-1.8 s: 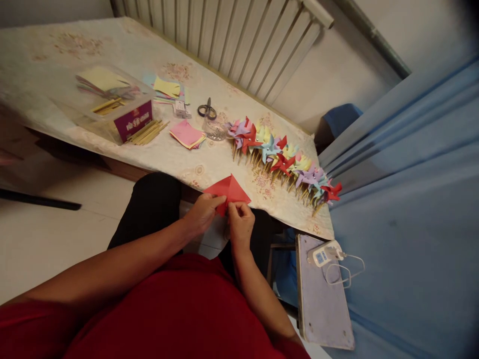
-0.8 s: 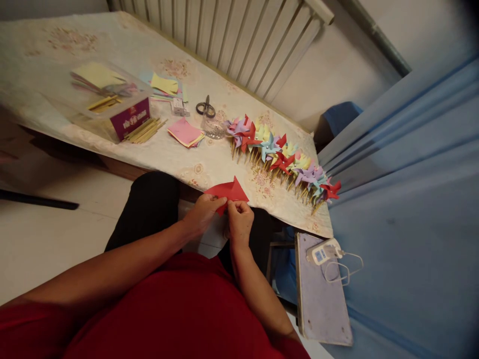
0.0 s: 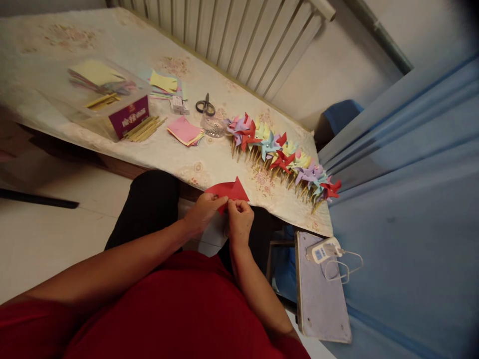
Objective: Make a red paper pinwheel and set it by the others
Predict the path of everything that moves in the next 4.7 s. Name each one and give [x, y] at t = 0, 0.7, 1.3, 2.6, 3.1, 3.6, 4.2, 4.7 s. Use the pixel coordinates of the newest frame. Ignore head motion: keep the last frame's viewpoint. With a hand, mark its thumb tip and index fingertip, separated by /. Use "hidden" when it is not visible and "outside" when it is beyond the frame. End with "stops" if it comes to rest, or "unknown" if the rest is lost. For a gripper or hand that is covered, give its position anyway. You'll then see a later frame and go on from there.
red paper pinwheel: [230, 192] [230, 200] [232, 206] [233, 195] stops
left hand: [231, 199]/[225, 206] [229, 205]/[227, 207] [228, 211]/[219, 214] [232, 198]/[231, 202] [228, 194]/[228, 196] [226, 194]/[222, 201] [227, 196]/[225, 201] [229, 198]/[225, 204]
right hand: [230, 199]/[229, 208] [237, 202]/[235, 202] [228, 207]/[226, 201] [232, 196]/[233, 192] [240, 201]/[238, 201] [230, 215]/[227, 207] [230, 204]/[228, 208] [231, 202]/[230, 207]

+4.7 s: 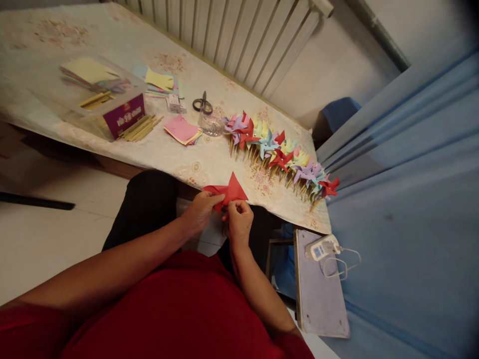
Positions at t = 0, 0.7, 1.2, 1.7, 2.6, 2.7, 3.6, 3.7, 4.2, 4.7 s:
red paper pinwheel: [230, 193] [230, 195] [229, 194] [229, 194] [228, 216] [228, 216] [229, 203] [229, 203] [227, 201] [226, 193]
right hand: [230, 202]/[229, 207] [228, 203]/[227, 207] [227, 202]/[226, 207] [229, 203]/[228, 207] [229, 214]/[228, 216] [229, 214]/[227, 217] [230, 200]/[228, 199] [230, 200]/[228, 199] [228, 200]/[227, 198] [232, 192]/[232, 191]

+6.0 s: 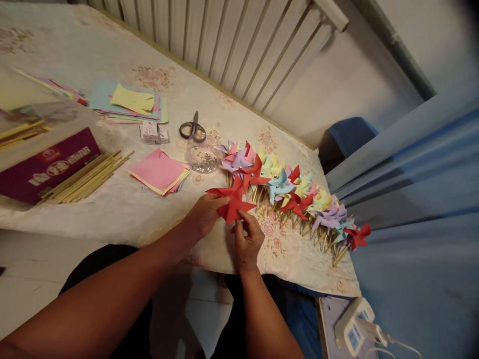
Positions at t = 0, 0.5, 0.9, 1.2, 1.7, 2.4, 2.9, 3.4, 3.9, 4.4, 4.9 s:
red paper pinwheel: [234, 200] [238, 203] [240, 206] [241, 206] [241, 206] [242, 207] [242, 207] [240, 207] [226, 202] [209, 197] [207, 196]
left hand: [233, 200]/[233, 203] [238, 207]/[236, 212] [240, 209]/[236, 214] [242, 211]/[240, 215] [242, 211]/[242, 212] [242, 211]/[240, 213] [243, 211]/[243, 211] [242, 211]/[241, 213] [225, 202]/[223, 206] [208, 197]/[204, 202] [207, 197]/[208, 198]
right hand: [240, 221]/[237, 211] [238, 217]/[236, 213] [241, 214]/[240, 221] [243, 214]/[242, 221] [242, 214]/[241, 221] [243, 214]/[242, 222] [242, 215]/[241, 221] [244, 215]/[243, 219] [244, 224]/[244, 224] [210, 219]/[212, 219] [206, 155]/[203, 159]

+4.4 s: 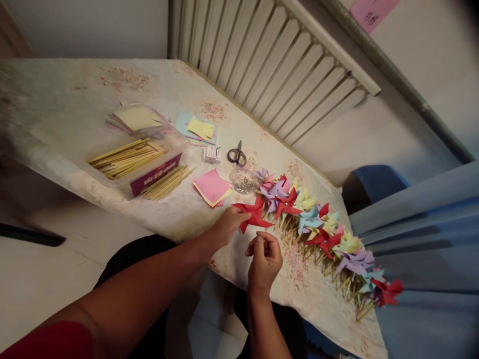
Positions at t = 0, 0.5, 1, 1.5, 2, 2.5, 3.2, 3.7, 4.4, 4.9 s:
left hand: [254, 215]/[248, 219] [252, 215]/[250, 216] [252, 214]/[246, 217] [251, 215]/[249, 216] [251, 210]/[248, 212] [253, 211]/[248, 215] [261, 212]/[258, 212] [260, 213]/[259, 213] [260, 216]/[257, 218] [261, 216]/[256, 218]
right hand: [258, 236]/[257, 235] [258, 180]/[254, 183] [243, 181]/[239, 181] [241, 181]/[239, 182] [254, 170]/[254, 172] [258, 249]/[259, 255] [259, 251]/[252, 251] [259, 251]/[256, 253] [259, 252]/[255, 253] [264, 253]/[264, 257]

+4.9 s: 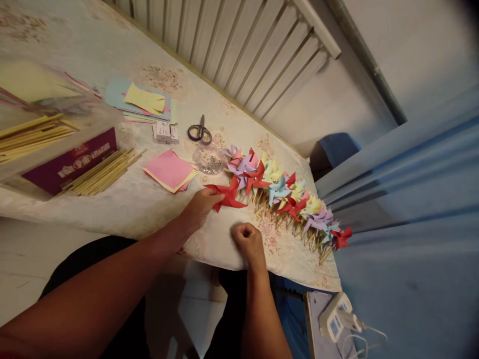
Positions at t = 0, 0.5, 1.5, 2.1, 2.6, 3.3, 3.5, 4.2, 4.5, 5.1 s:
red paper pinwheel: [228, 195] [232, 199] [235, 201] [235, 201] [235, 201] [235, 201] [235, 202] [235, 204] stops
right hand: [236, 231]/[236, 235] [245, 214]/[242, 216] [239, 209]/[235, 213] [237, 207]/[234, 211] [237, 207]/[234, 211] [237, 207]/[234, 213] [237, 207]/[234, 213] [237, 209]/[233, 216] stops

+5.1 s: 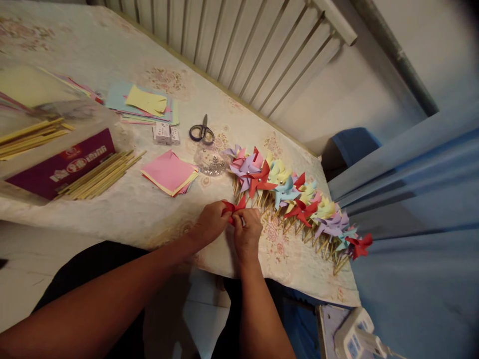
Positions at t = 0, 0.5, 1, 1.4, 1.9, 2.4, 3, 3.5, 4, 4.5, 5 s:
right hand: [237, 214]/[232, 221] [236, 214]/[232, 220] [236, 213]/[232, 218] [236, 214]/[232, 220] [235, 214]/[232, 218] [232, 212]/[238, 212] [232, 213]/[231, 212] [232, 214]/[231, 213] stops

